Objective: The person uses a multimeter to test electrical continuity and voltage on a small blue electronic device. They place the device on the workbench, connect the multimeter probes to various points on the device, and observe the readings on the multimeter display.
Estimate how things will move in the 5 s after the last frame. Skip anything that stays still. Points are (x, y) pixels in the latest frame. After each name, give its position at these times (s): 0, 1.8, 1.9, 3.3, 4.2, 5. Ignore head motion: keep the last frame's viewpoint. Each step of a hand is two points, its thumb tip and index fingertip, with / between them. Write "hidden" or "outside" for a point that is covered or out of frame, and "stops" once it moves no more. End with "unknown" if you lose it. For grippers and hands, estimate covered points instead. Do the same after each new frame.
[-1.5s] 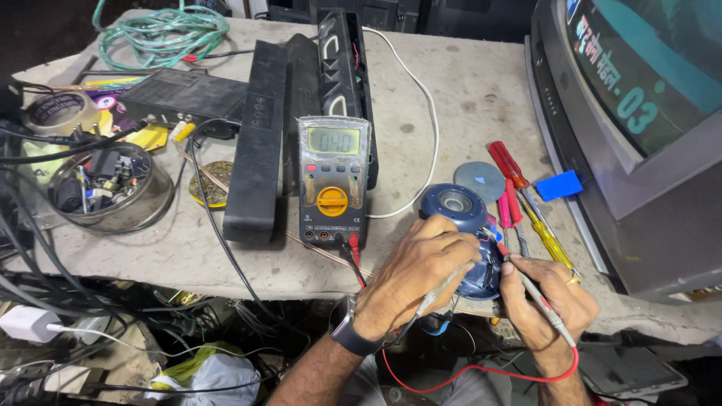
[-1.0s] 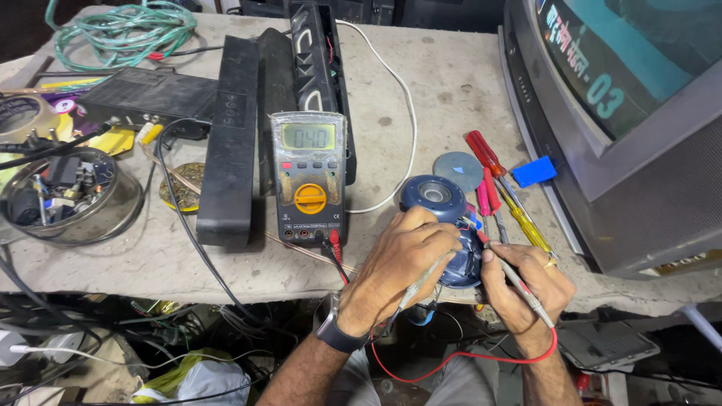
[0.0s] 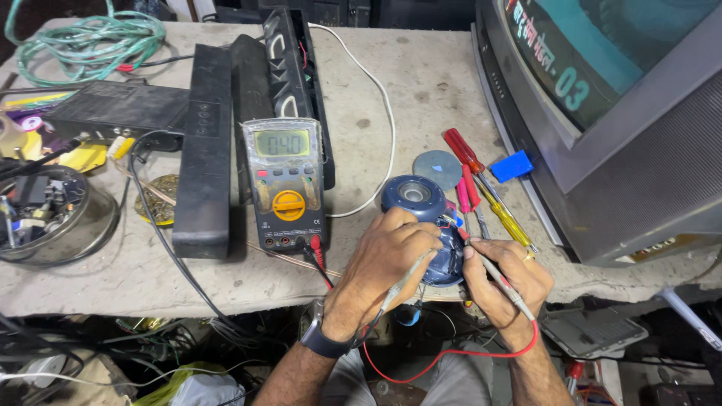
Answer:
red-lead multimeter probe: (498, 276) (344, 40) (315, 45) (351, 119) stops
black-lead multimeter probe: (399, 285) (359, 27) (331, 105) stops
opened round blue speaker: (426, 227) (412, 248) (412, 248) (427, 236) (427, 240) (420, 237)
silver pouch battery: hidden hidden hidden hidden (456, 257) (442, 262)
left hand: (429, 258)/(435, 248) (341, 371)/(319, 365) (375, 359)/(362, 349) (455, 300)/(388, 212) (451, 303)/(412, 235) (442, 301)/(414, 244)
right hand: (469, 251)/(477, 244) (375, 81)/(314, 24) (371, 93)/(316, 43) (462, 231)/(453, 207) (486, 278)/(462, 249) (474, 290)/(450, 265)

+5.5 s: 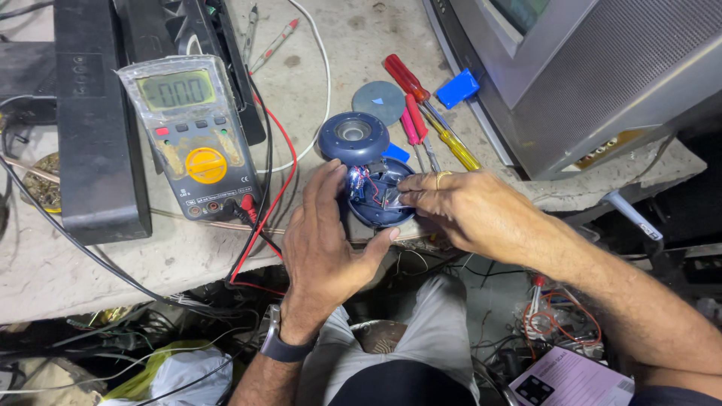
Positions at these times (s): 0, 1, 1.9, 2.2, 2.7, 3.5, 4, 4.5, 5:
silver pouch battery: (393, 196) (388, 196) (386, 192) (385, 192) (385, 190) (383, 191) (376, 192) (373, 191) (384, 194)
left hand: (392, 233)/(337, 168) (391, 230)/(337, 167) (399, 241)/(368, 183) (403, 242)/(371, 179) (403, 239)/(368, 175) (399, 235)/(369, 185) (395, 241)/(363, 193) (396, 241)/(325, 166) (404, 236)/(318, 158)
right hand: (425, 221)/(408, 203) (405, 208)/(404, 184) (397, 207)/(402, 186) (396, 207)/(401, 187) (395, 208)/(401, 186) (391, 206)/(397, 189) (387, 206)/(389, 187) (376, 208)/(385, 192) (409, 195)/(409, 179)

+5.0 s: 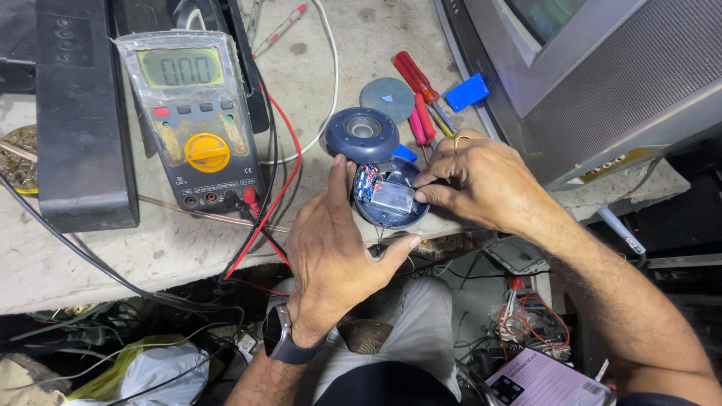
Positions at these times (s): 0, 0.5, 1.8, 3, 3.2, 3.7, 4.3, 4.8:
left hand: (414, 242)/(334, 156) (415, 234)/(337, 153) (412, 233)/(334, 159) (408, 233)/(333, 157) (407, 233)/(333, 158) (399, 236)/(333, 159) stops
right hand: (419, 200)/(420, 183) (409, 198)/(410, 188) (413, 189)/(416, 178) (396, 189)/(400, 177) (411, 211)/(395, 194) (393, 218)/(383, 185) (384, 226)/(379, 187) (386, 234)/(381, 185)

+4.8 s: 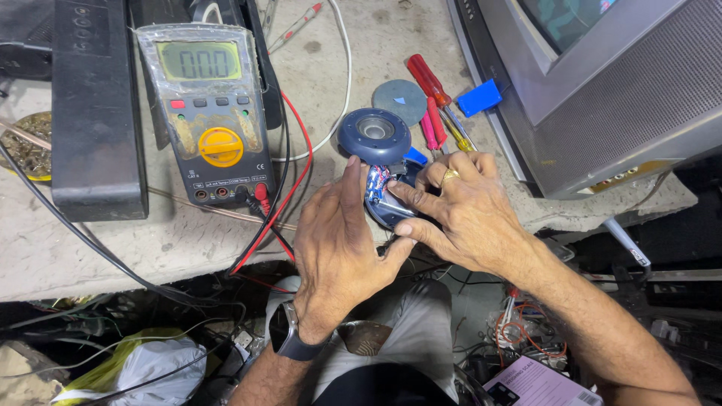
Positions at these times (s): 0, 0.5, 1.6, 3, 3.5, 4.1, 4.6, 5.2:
blue rectangular battery pack: (478, 98) (478, 98) (478, 98) (478, 98) (478, 98) (467, 123) (457, 144) (441, 162)
left hand: (412, 234)/(355, 158) (412, 233)/(353, 158) (423, 238)/(353, 161) (415, 236)/(354, 159) (417, 237)/(353, 157) (423, 230)/(342, 140) stops
right hand: (399, 236)/(395, 187) (397, 240)/(390, 185) (398, 258)/(396, 191) (395, 249)/(396, 187) (484, 143)/(492, 118) (474, 106)/(474, 82) (453, 152)/(460, 135) (454, 160)/(450, 145)

